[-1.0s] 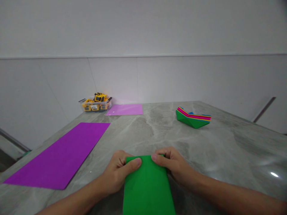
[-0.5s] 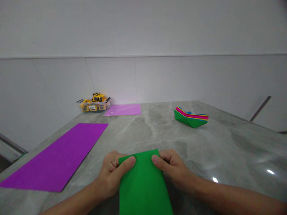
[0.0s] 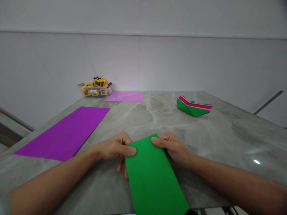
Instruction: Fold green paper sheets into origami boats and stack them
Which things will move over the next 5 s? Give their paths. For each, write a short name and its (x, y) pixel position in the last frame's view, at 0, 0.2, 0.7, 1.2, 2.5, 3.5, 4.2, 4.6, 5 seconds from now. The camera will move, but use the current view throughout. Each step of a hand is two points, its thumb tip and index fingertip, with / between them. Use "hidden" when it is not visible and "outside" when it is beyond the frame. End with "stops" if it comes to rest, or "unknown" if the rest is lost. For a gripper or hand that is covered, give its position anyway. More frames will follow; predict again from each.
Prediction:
folded green paper sheet: (152, 173) (152, 166) (152, 160) (149, 187) (131, 187) (131, 161) (142, 124) (137, 124) (137, 126)
left hand: (138, 153)/(131, 169) (139, 143)/(134, 157) (141, 143)/(135, 153) (146, 149)/(130, 157) (135, 149)/(118, 152) (129, 133)/(116, 143) (136, 129)/(137, 137) (135, 128)/(137, 131) (135, 129)/(136, 135)
right hand: (151, 140)/(158, 155) (149, 132)/(151, 145) (146, 131)/(147, 141) (136, 155)/(155, 160) (141, 174)/(151, 181) (146, 145)/(158, 154) (146, 138)/(148, 143) (144, 145)/(153, 157) (144, 144)/(150, 158)

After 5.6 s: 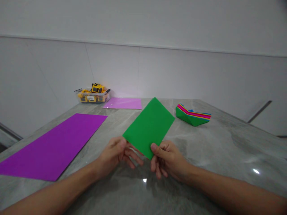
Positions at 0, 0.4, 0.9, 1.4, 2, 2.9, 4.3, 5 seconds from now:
folded green paper sheet: (149, 127) (141, 142) (147, 138) (151, 134) (158, 141) (153, 146) (145, 135) (140, 136)
left hand: (132, 147)/(140, 157) (146, 155)/(143, 185) (146, 173)/(139, 181) (148, 165)/(143, 179) (152, 172)/(147, 192) unknown
right hand: (148, 145)/(151, 172) (145, 170)/(149, 185) (146, 169)/(151, 180) (147, 159)/(151, 173) (146, 171)/(150, 187) (145, 173)/(157, 194) (151, 148)/(157, 164) (154, 154)/(163, 178)

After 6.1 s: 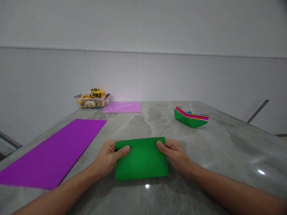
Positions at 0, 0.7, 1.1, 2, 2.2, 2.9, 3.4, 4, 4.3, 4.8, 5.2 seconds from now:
folded green paper sheet: (142, 158) (143, 156) (145, 153) (145, 149) (139, 138) (141, 145) (142, 144) (143, 141) (149, 129) (128, 144) (127, 149)
left hand: (132, 149)/(131, 157) (133, 145)/(137, 149) (133, 143)/(137, 148) (139, 149)/(143, 148) (132, 142)/(129, 129) (134, 157)/(140, 155) (131, 141)/(130, 150) (133, 138)/(127, 144) (131, 134)/(124, 129) (133, 158)/(129, 126) (137, 145)/(134, 140)
right hand: (157, 142)/(155, 154) (157, 141)/(155, 152) (158, 137)/(154, 146) (157, 140)/(149, 146) (156, 148)/(147, 146) (149, 155)/(144, 155) (152, 145)/(154, 152) (151, 137)/(153, 139) (158, 128)/(162, 133) (143, 166)/(133, 155) (139, 170)/(140, 168)

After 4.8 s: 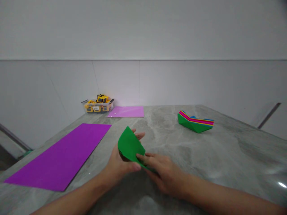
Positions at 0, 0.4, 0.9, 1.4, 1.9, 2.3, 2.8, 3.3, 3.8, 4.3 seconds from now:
folded green paper sheet: (132, 148) (131, 153) (133, 160) (136, 165) (138, 157) (139, 157) (143, 164) (140, 181) (143, 174) (145, 197)
left hand: (138, 162)/(133, 131) (141, 150)/(138, 145) (135, 139)/(137, 146) (138, 145)/(142, 150) (114, 125)/(123, 127) (140, 147)/(140, 149) (143, 151)/(145, 156) (135, 141)/(138, 155) (140, 146)/(139, 160) (144, 174)/(132, 182)
right hand: (148, 171)/(137, 160) (143, 175)/(144, 173) (141, 176)/(147, 182) unknown

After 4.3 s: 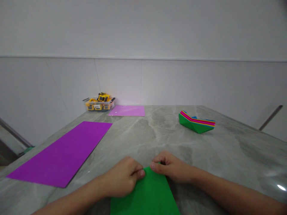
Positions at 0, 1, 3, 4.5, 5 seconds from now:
folded green paper sheet: (146, 196) (149, 190) (122, 140) (136, 206) (135, 206)
left hand: (145, 173)/(133, 181) (146, 152)/(133, 166) (117, 129)/(112, 136) (147, 158)/(144, 163) (146, 158)/(143, 163)
right hand: (151, 165)/(163, 178) (153, 169)/(163, 177) (160, 174)/(165, 183) (144, 172)/(153, 178) (144, 172)/(155, 178)

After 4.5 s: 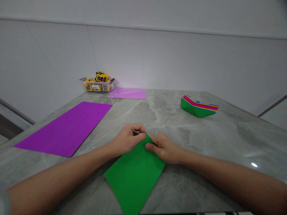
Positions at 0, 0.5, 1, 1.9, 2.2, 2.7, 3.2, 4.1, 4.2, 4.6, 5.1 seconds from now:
folded green paper sheet: (135, 173) (135, 173) (137, 162) (154, 150) (158, 143) (153, 150) (153, 150) (150, 145) (149, 145) (148, 145) (154, 150)
left hand: (147, 136)/(144, 140) (147, 136)/(144, 140) (139, 138)/(135, 139) (134, 136)/(129, 138) (131, 144)/(128, 147) (143, 159)/(155, 142) (145, 168)/(160, 149) (143, 124)/(140, 135) (141, 121)/(138, 134) (135, 116)/(137, 133) (135, 128)/(137, 125)
right hand: (144, 147)/(152, 153) (144, 148)/(154, 153) (148, 140)/(150, 149) (159, 122)/(164, 132) (158, 123)/(163, 130) (161, 126)/(162, 128) (156, 133)/(158, 129) (157, 141)/(149, 124) (158, 145)/(149, 126) (161, 149)/(147, 132) (156, 139)/(146, 128)

